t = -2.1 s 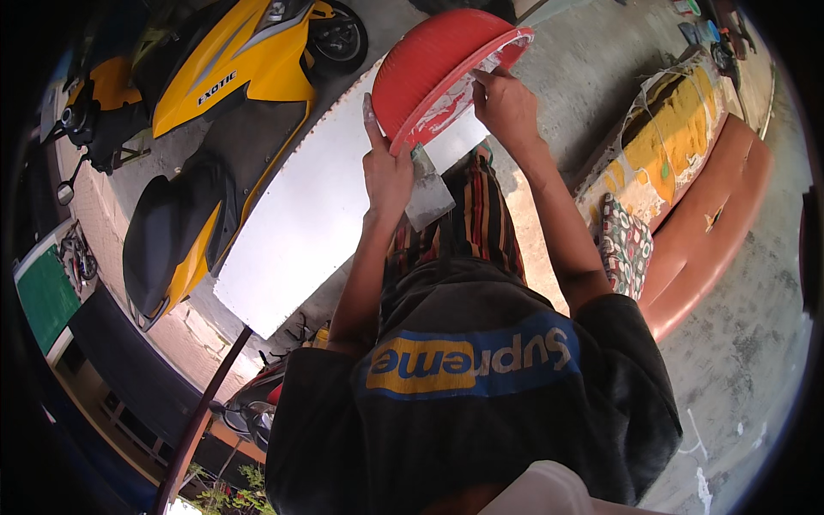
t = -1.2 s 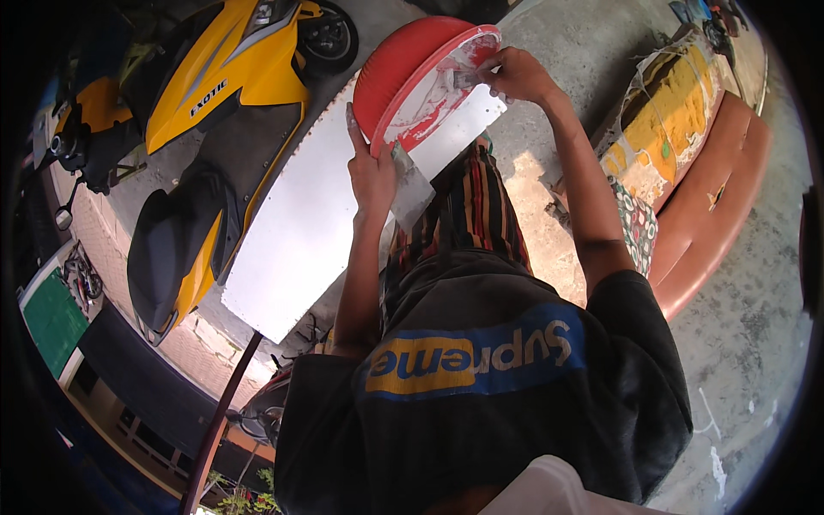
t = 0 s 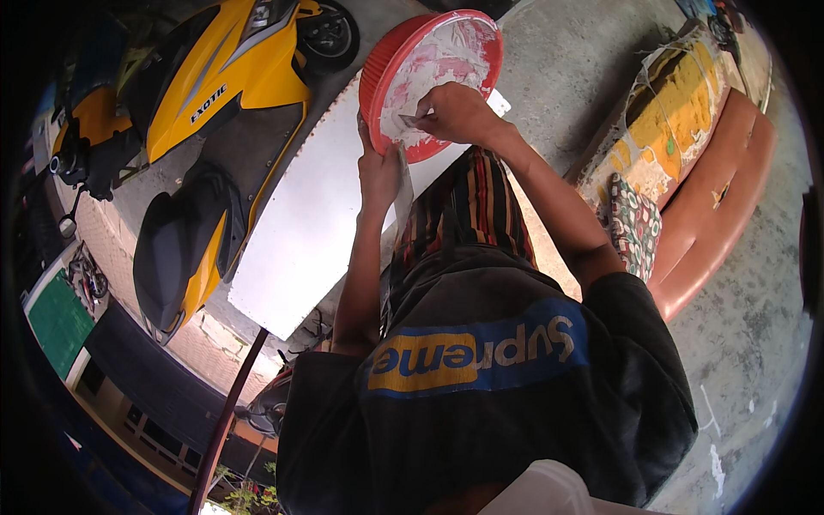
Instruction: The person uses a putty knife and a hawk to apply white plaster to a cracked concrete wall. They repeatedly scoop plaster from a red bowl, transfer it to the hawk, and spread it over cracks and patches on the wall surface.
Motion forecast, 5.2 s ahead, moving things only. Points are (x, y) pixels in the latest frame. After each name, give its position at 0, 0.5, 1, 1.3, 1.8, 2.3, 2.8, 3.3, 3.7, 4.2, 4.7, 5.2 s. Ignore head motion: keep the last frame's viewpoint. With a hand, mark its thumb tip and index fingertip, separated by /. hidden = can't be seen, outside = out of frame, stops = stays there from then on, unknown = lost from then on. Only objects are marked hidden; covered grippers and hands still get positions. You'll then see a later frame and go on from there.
red plastic bowl of plaster: (431, 82) (422, 92) (409, 79) (409, 73) (415, 76) (392, 107) (392, 107) hidden hidden hidden hidden hidden
wooden-handled putty knife: (416, 122) (422, 113) (440, 129) (420, 132) (399, 123) (484, 135) (506, 188) (621, 343) (624, 411) (645, 419) (656, 435) (680, 470)
flat rectangular metal hawk: (404, 193) (391, 191) (386, 205) (386, 201) (391, 200) (378, 170) (373, 178) (508, 198) (599, 219) (671, 302) (674, 335) (702, 376)
left hand: (395, 146)/(360, 117) (382, 153)/(380, 147) (377, 157)/(385, 162) (379, 153)/(384, 163) (380, 156)/(389, 162) (366, 151)/(385, 161) (374, 149)/(394, 159) (547, 200)/(547, 210) (611, 217)/(607, 221) (675, 301)/(675, 297) (678, 336)/(678, 330) (699, 376)/(712, 368)
right hand: (423, 123)/(423, 118) (440, 111)/(433, 109) (455, 127)/(453, 132) (438, 130)/(432, 137) (419, 126)/(412, 129) (513, 142)/(494, 141) (532, 201)/(507, 189) (621, 356)/(619, 339) (611, 418)/(620, 407) (636, 424)/(643, 417) (647, 438)/(652, 433) (673, 471)/(675, 471)

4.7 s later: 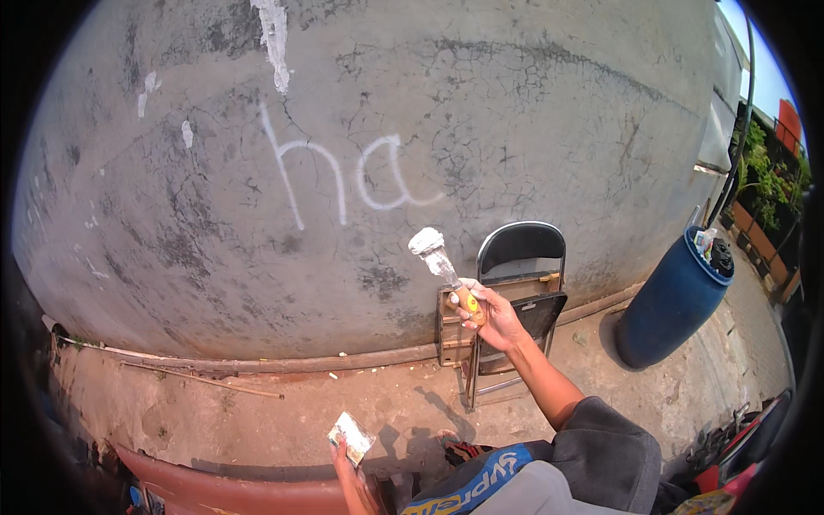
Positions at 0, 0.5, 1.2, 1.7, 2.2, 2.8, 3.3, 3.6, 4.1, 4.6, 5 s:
wooden-handled putty knife: (448, 273) (377, 76) outside outside outside outside outside outside outside (229, 4) outside
flat rectangular metal hawk: (350, 438) (292, 297) (215, 149) (218, 147) (222, 145) (223, 146) (231, 135) (231, 135) (231, 136) (228, 142) (217, 152)
left hand: (342, 440)/(338, 433) (298, 306)/(265, 302) (237, 152)/(211, 152) (240, 148)/(214, 149) (241, 147)/(217, 148) (242, 148)/(220, 146) (247, 140)/(230, 133) (246, 140)/(228, 135) (244, 142)/(230, 136) (227, 156)/(211, 150) (217, 165)/(213, 165)
right hand: (478, 291)/(458, 286) (403, 91)/(392, 81) outside outside outside outside outside outside outside (236, 7)/(239, 1) outside

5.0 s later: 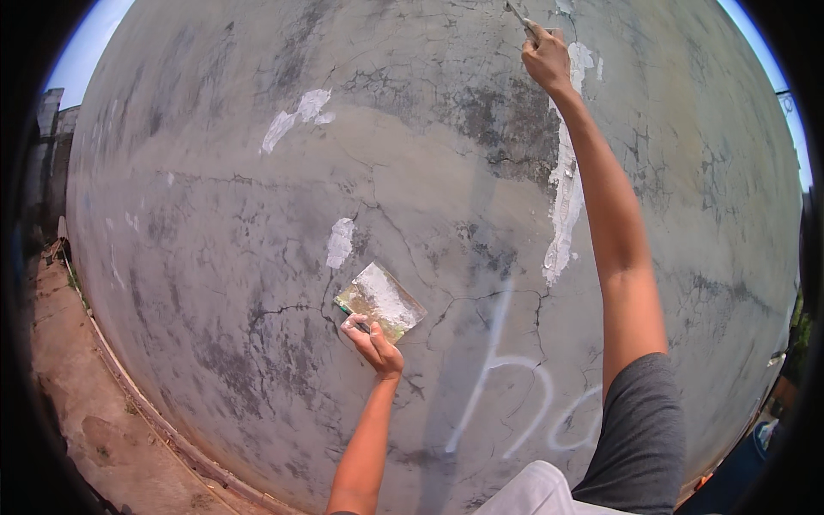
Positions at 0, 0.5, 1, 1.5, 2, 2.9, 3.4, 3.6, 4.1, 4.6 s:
wooden-handled putty knife: (523, 22) (497, 26) (507, 3) (494, 22) (499, 17) (491, 64) (500, 59) (494, 23) (477, 37) (482, 19)
flat rectangular metal hawk: (380, 303) (389, 304) (392, 309) (393, 308) (396, 307) (393, 308) (393, 308) (398, 308) stops
left hand: (374, 325)/(363, 318) (384, 327)/(376, 326) (388, 329)/(380, 328) (388, 330)/(381, 329) (392, 329)/(383, 326) (388, 327)/(379, 326) (390, 329)/(380, 328) (394, 328)/(384, 327) stops
right hand: (525, 40)/(527, 23) (509, 54)/(502, 38) (523, 9)/(515, 2) (509, 27)/(504, 20) (515, 22)/(505, 15) (507, 73)/(499, 67) (512, 55)/(510, 50) (507, 27)/(507, 23) (484, 50)/(482, 42) (494, 19)/(496, 17)

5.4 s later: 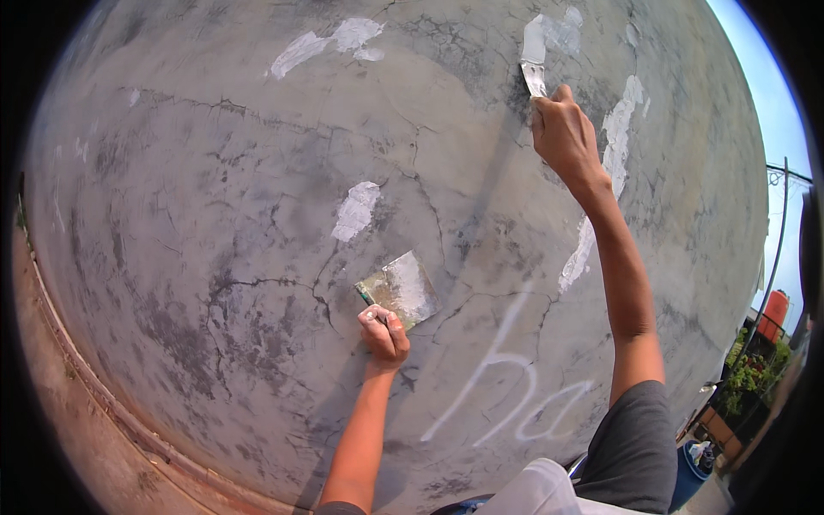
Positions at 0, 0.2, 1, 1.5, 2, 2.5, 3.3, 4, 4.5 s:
wooden-handled putty knife: (536, 84) (568, 25) (535, 63) (550, 50) (569, 122) (571, 119) (570, 174) (568, 171) (573, 176)
left hand: (392, 318)/(381, 313) (393, 316)/(380, 312) (387, 319)/(375, 315) (389, 320)/(377, 316) (387, 321)/(376, 318) (389, 321)/(376, 316) (376, 317)/(362, 314) (386, 314)/(372, 311) (393, 315)/(381, 309)
right hand: (544, 119)/(538, 108) (578, 33)/(575, 25) (548, 82)/(541, 73) (568, 61)/(561, 52) (586, 150)/(583, 137) (589, 154)/(586, 141) (590, 207)/(583, 192) (576, 205)/(571, 187) (587, 208)/(580, 190)

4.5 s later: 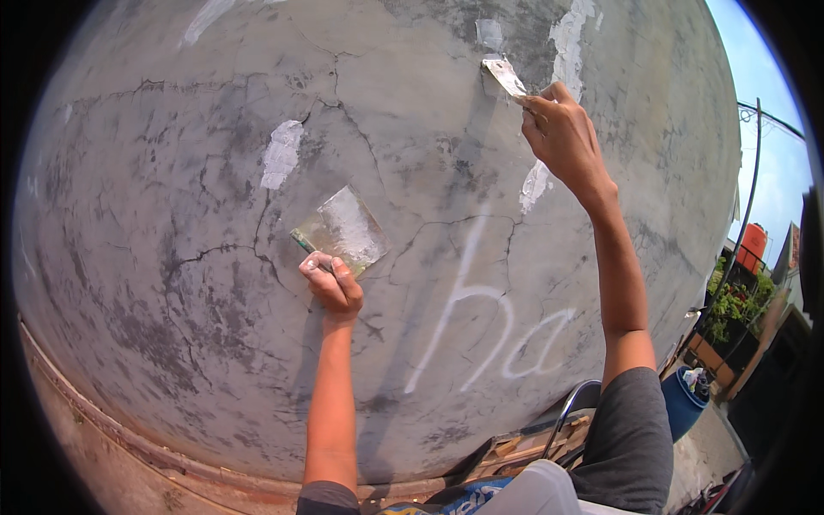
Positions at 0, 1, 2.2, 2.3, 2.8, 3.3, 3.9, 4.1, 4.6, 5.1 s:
wooden-handled putty knife: (512, 85) (518, 80) (499, 102) (519, 95) (506, 76) (494, 64) (517, 96) (575, 98) (599, 122) (561, 107)
flat rectangular metal hawk: (340, 234) (337, 235) (326, 231) (330, 231) (325, 232) (317, 233) (317, 233) (320, 232) (313, 233) (321, 250)
left hand: (338, 262)/(324, 259) (331, 260)/(315, 255) (328, 258)/(311, 252) (329, 258)/(312, 252) (319, 260)/(304, 256) (312, 261)/(296, 256) (317, 259)/(301, 254) (313, 259)/(298, 255) (310, 261)/(305, 251) (312, 275)/(311, 267)
right hand: (533, 117)/(523, 99) (529, 116)/(522, 100) (530, 122)/(520, 111) (550, 114)/(540, 102) (560, 84)/(528, 78) (552, 70)/(516, 61) (571, 105)/(544, 100) (600, 106)/(579, 98) (617, 152)/(612, 132) (577, 141)/(570, 121)

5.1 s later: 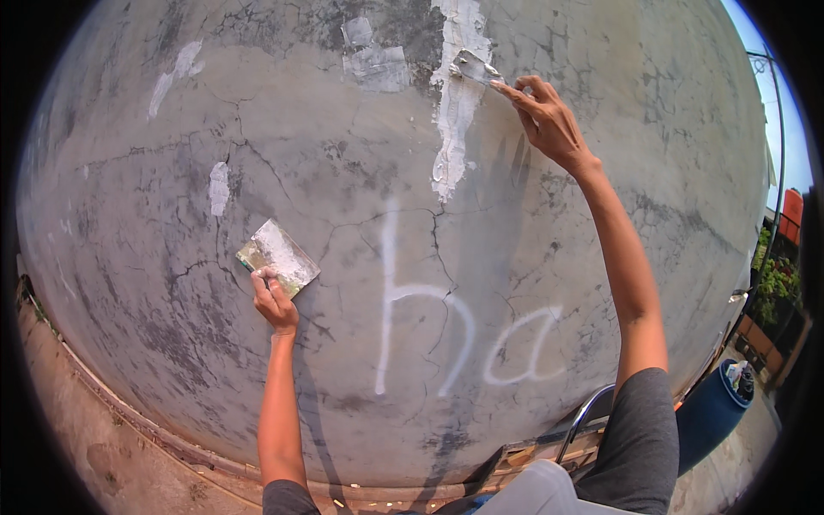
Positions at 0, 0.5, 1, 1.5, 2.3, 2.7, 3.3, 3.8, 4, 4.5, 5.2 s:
wooden-handled putty knife: (484, 73) (507, 79) (475, 70) (472, 53) (477, 65) (504, 67) (511, 64) (500, 32) (491, 35) (517, 6) (326, 282)
flat rectangular metal hawk: (278, 259) (274, 261) (274, 261) (268, 264) (267, 265) (269, 264) (272, 265) (271, 266) (270, 268) (273, 269) (321, 311)
left hand: (270, 280)/(272, 274) (269, 283)/(268, 276) (269, 283)/(269, 277) (265, 285)/(263, 278) (265, 286)/(261, 279) (267, 286)/(262, 278) (270, 286)/(265, 279) (269, 288)/(265, 281) (269, 289)/(264, 281) (271, 289)/(266, 282) (314, 319)/(296, 306)
right hand: (520, 106)/(497, 85) (551, 99)/(524, 88) (521, 67)/(491, 67) (525, 56)/(489, 51) (526, 68)/(493, 68) (551, 79)/(517, 72) (557, 79)/(524, 67) (545, 50)/(518, 36) (540, 51)/(514, 38) (556, 29)/(534, 11) (367, 277)/(360, 284)

